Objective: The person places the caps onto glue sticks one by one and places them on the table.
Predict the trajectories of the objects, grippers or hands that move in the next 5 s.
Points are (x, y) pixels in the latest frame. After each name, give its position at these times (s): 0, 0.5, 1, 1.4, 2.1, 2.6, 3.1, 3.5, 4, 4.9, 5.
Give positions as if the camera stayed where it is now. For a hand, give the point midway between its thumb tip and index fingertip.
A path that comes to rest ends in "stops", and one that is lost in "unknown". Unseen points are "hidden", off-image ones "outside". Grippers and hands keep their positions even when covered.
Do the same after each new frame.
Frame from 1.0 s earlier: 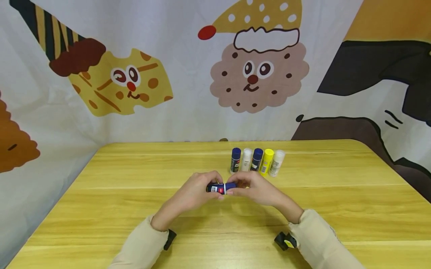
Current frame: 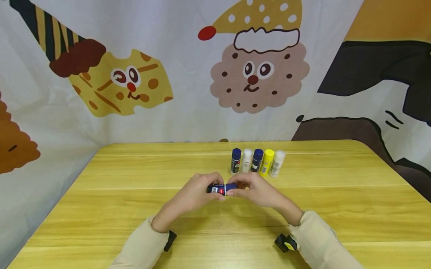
dark blue glue stick with cap: (220, 189) (220, 188) (218, 186) (219, 186) (219, 186) (219, 187) (220, 187) (222, 189) (226, 190) (248, 179) (251, 178)
left hand: (225, 194) (224, 193) (224, 190) (224, 190) (225, 189) (225, 190) (225, 191) (226, 192) (221, 187) (208, 175) (207, 175)
right hand: (228, 191) (228, 191) (231, 189) (231, 189) (231, 189) (231, 190) (231, 190) (231, 188) (234, 186) (253, 173) (255, 171)

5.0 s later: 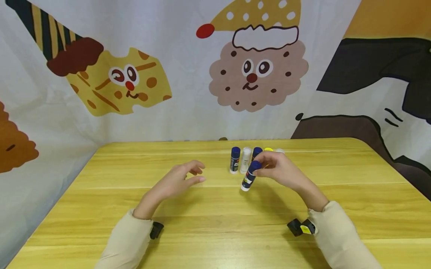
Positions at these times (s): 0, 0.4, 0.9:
dark blue glue stick with cap: (251, 176) (260, 172) hidden
right hand: (254, 170) (264, 166) unknown

